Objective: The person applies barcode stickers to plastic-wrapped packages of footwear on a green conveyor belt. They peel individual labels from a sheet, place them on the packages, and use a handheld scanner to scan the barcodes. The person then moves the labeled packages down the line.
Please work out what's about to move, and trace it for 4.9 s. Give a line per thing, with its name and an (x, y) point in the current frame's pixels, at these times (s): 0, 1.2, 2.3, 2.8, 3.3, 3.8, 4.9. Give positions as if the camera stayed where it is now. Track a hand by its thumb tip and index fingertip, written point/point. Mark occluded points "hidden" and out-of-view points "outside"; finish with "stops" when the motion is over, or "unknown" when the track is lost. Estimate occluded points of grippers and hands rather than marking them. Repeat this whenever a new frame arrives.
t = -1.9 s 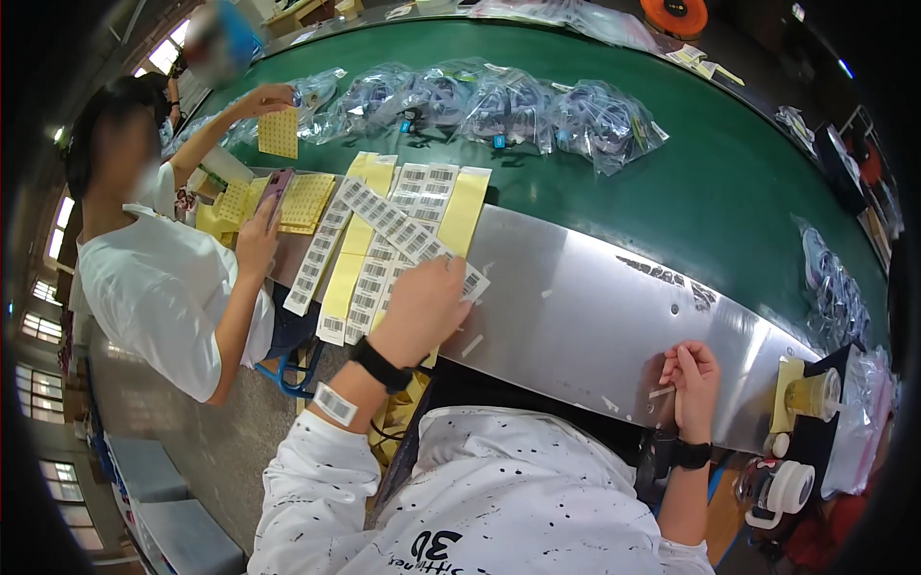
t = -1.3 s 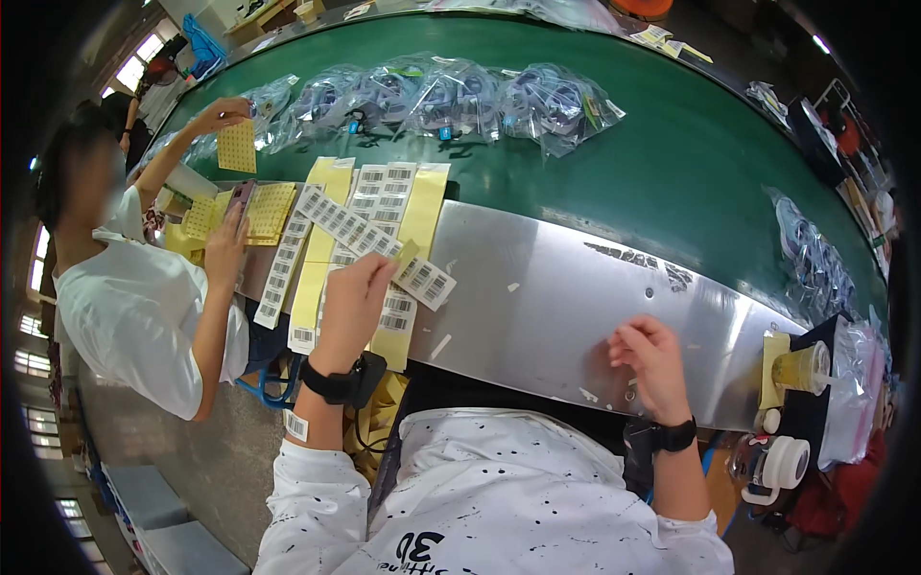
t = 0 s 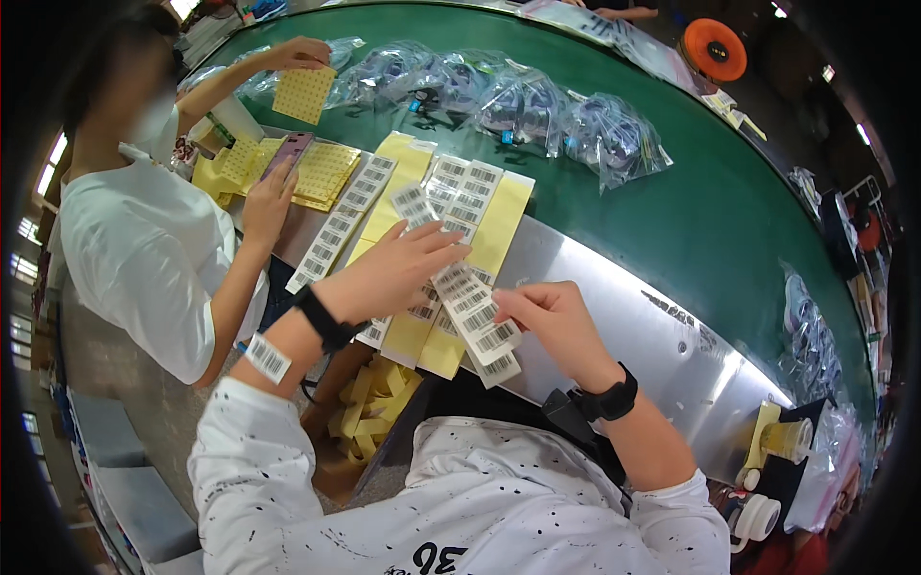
barcode label strip: (463, 292) (540, 314) (575, 333) (573, 332) (579, 333) (585, 336) (602, 372)
barcode label strip: (458, 309) hidden (456, 219) (461, 280) stops
left hand: (423, 293)/(463, 254) (439, 248)/(463, 232) (400, 206)/(418, 179) (340, 264)/(323, 227) (333, 293)/(323, 267) (308, 308)/(329, 290) (585, 302)/(605, 317)
right hand: (499, 299)/(496, 317) (628, 380)/(624, 371) (650, 398)/(649, 389) (653, 399)/(650, 392) (654, 402)/(653, 393) (658, 403)/(657, 394) (663, 450)/(666, 443)

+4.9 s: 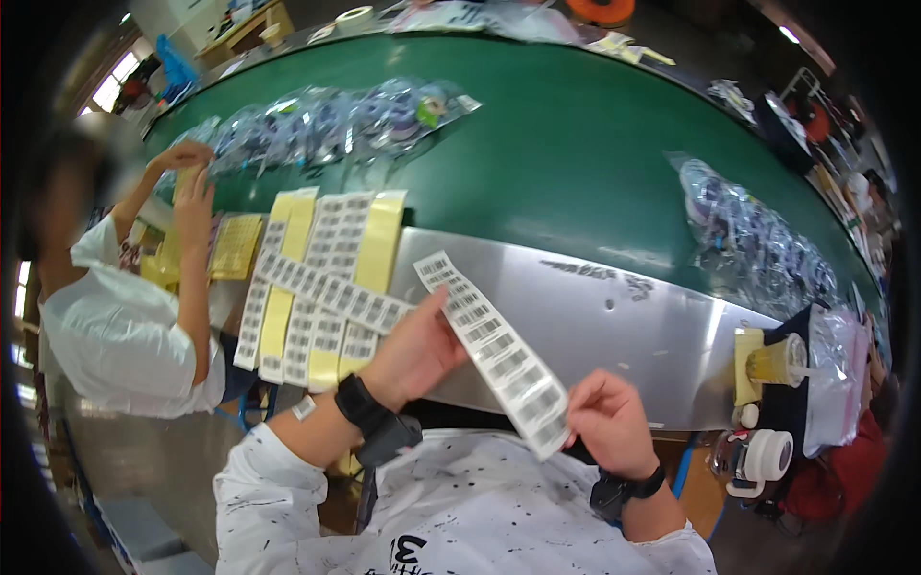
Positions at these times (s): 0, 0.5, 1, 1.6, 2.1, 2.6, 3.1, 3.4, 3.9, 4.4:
barcode label strip: (492, 349) (591, 297) (573, 309) (570, 320) (575, 332) (604, 326) (612, 354) (611, 354) (610, 347) (612, 345)
bagged pair of blue shoes: (708, 197) (708, 197) (708, 197) (708, 197) (708, 197) (708, 197) (684, 208) (597, 182) (541, 177) (541, 177)
small barcode sticker: hidden hidden hidden hidden hidden (652, 235) (734, 147) (683, 119) (640, 126) (621, 132)
left hand: (440, 285)/(472, 293) (590, 230)/(596, 244) (555, 249)/(555, 226) (582, 263)/(589, 254) (600, 269)/(606, 266) (602, 298)/(602, 270) (600, 290)/(602, 270) (594, 293)/(597, 275) (588, 297)/(591, 278) (591, 301)/(595, 281)
right hand: (572, 417)/(573, 407) (618, 233)/(610, 237) (585, 259)/(585, 268) (608, 264)/(608, 259) (624, 276)/(627, 272) (634, 284)/(638, 281) (701, 200)/(725, 177) (623, 167)/(661, 143) (631, 142)/(633, 145) (610, 143)/(617, 148)

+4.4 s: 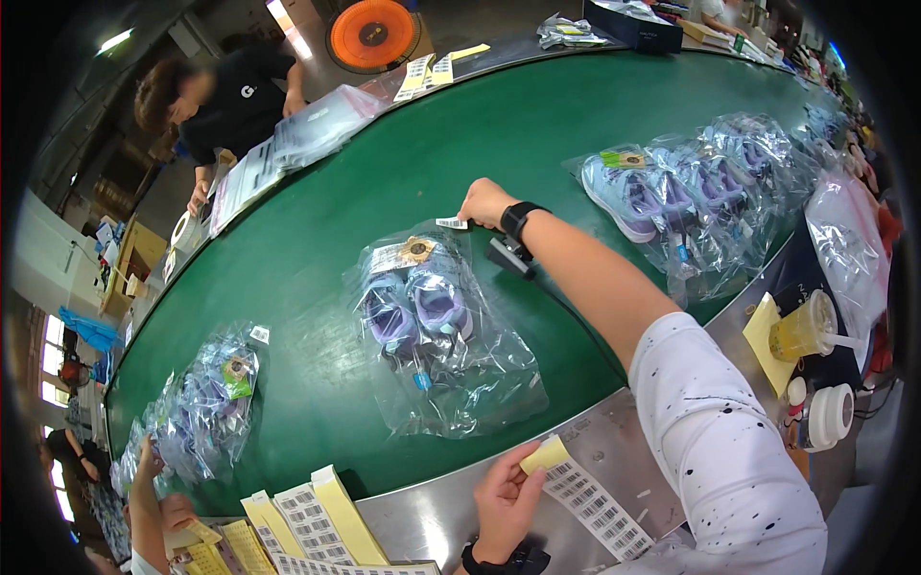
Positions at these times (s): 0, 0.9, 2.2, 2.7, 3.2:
barcode label strip: (586, 500) (576, 496) (551, 520) (566, 523) (576, 504)
bagged pair of blue shoes: (629, 200) (606, 224) (408, 359) stops
small barcode sticker: (452, 223) (424, 249) hidden hidden hidden
small barcode sticker: hidden hidden hidden (544, 449) (519, 310)
left hand: (541, 471)/(533, 442) (519, 464)/(480, 429) (519, 460)/(517, 441) (537, 464)/(535, 443) (546, 466)/(525, 429)
right hand: (457, 219)/(468, 216) (619, 207)/(625, 173) (553, 448)/(547, 438) (562, 450)/(559, 444) (544, 310)/(550, 312)

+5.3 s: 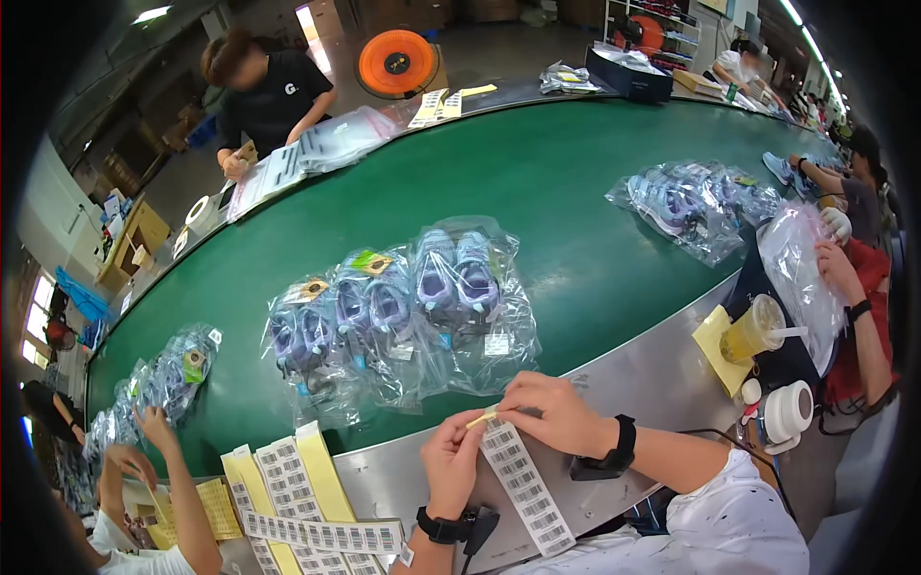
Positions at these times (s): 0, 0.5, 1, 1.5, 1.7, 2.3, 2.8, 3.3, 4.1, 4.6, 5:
barcode label strip: (524, 483) (539, 467) (541, 463) (541, 462) (541, 464) (545, 463) (537, 464) (544, 460) (549, 455) (561, 447) (566, 442)
bagged pair of blue shoes: (460, 285) (460, 285) (446, 292) (437, 295) (432, 298) (386, 314) stops
bagged pair of blue shoes: (668, 204) (668, 204) (668, 204) (668, 204) (668, 204) (668, 204) (580, 232) (482, 265) (482, 265) (473, 271) (469, 274)
small barcode sticker: (494, 417) (521, 235) (543, 202) (511, 230) (500, 234) (486, 258) (486, 258) hidden hidden hidden hidden
small barcode sticker: hidden hidden hidden hidden hidden hidden hidden hidden (519, 413) (507, 211) (491, 215)
left hand: (480, 426)/(481, 413) (502, 427)/(485, 396) (506, 426)/(487, 395) (505, 427)/(486, 396) (503, 428)/(484, 398) (502, 426)/(478, 394) (507, 429)/(500, 406) (508, 423)/(502, 400) (517, 426)/(500, 393) (531, 428)/(509, 396) (538, 428)/(514, 398)
right hand: (506, 416)/(502, 410) (534, 264)/(536, 246) (523, 238)/(544, 210) (518, 227)/(518, 231) (507, 231)/(506, 237) (571, 197)/(569, 188) (603, 238)/(611, 215) (522, 397)/(512, 383) (534, 409)/(534, 406) (511, 207)/(508, 217) (496, 211)/(496, 213)

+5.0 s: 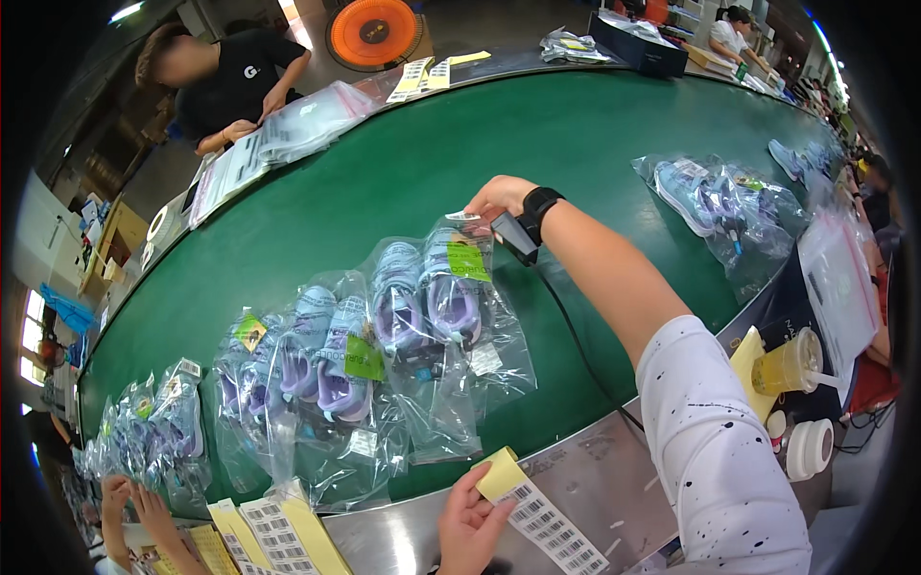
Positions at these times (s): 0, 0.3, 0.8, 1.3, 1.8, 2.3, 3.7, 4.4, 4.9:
barcode label strip: (543, 519) (553, 518) (561, 502) (560, 509) (563, 505) (568, 486) (577, 492) (579, 485) (587, 483)
bagged pair of blue shoes: (432, 299) (364, 340) stops
bagged pair of blue shoes: (691, 196) (691, 196) (695, 204) (538, 297) (538, 297) (538, 297) (491, 272) (459, 277) (459, 277)
bagged pair of blue shoes: (753, 208) (753, 208) (753, 208) (753, 208) (753, 208) (753, 208) (753, 208) (753, 208) (731, 219)
small barcode sticker: hidden hidden hidden hidden (547, 448) hidden (551, 210) (533, 210) (533, 210)
left hand: (510, 502)/(484, 464) (513, 496)/(487, 456) (530, 475)/(520, 446) (516, 465)/(511, 441) (537, 467)/(536, 451) (547, 467)/(526, 428) (546, 468)/(522, 434) (547, 464)/(522, 428) (564, 456)/(559, 433)
right hand: (468, 212)/(468, 214) (494, 196)/(490, 183) (687, 222)/(682, 211) (542, 462)/(537, 448) (566, 447)/(565, 442) (585, 450)/(586, 456) (556, 206)/(546, 216) (589, 197)/(592, 171) (717, 218)/(711, 206)

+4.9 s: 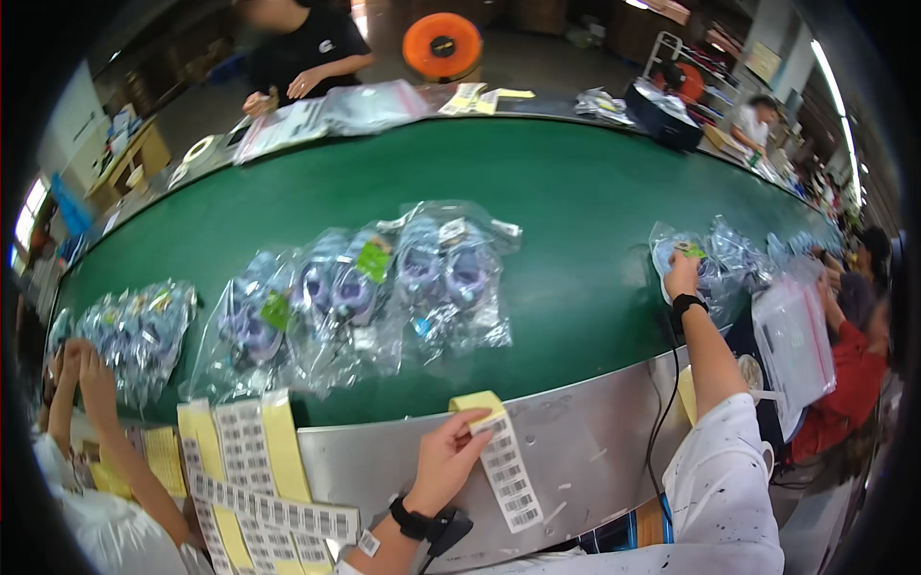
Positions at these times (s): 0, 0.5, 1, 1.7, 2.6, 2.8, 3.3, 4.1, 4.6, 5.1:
barcode label strip: (505, 463) (504, 460) (506, 466) (513, 453) (526, 448) (527, 447) (536, 446) (527, 443) (527, 446) (524, 452)
bagged pair of blue shoes: (681, 264) (495, 298) (495, 298) (493, 291) (475, 295) (475, 293) (460, 283) stops
small barcode sticker: hidden hidden (482, 427) (571, 261) (550, 241) (554, 245) (489, 222) stops
left hand: (488, 432)/(487, 410) (477, 421)/(475, 400) (490, 435)/(490, 412) (497, 439)/(483, 400) (509, 435)/(495, 399) (511, 436)/(498, 399) (521, 433)/(505, 396) (513, 416)/(514, 399) (510, 418)/(511, 402) (520, 419)/(519, 405)
right hand: (675, 269)/(671, 258) (487, 399)/(482, 386) (515, 417)/(515, 409) (558, 263)/(553, 264) (537, 241)/(540, 241) (542, 247)/(546, 244) (558, 263)/(559, 250) (528, 398)/(525, 392) (539, 408)/(537, 398) (542, 409)/(539, 402)

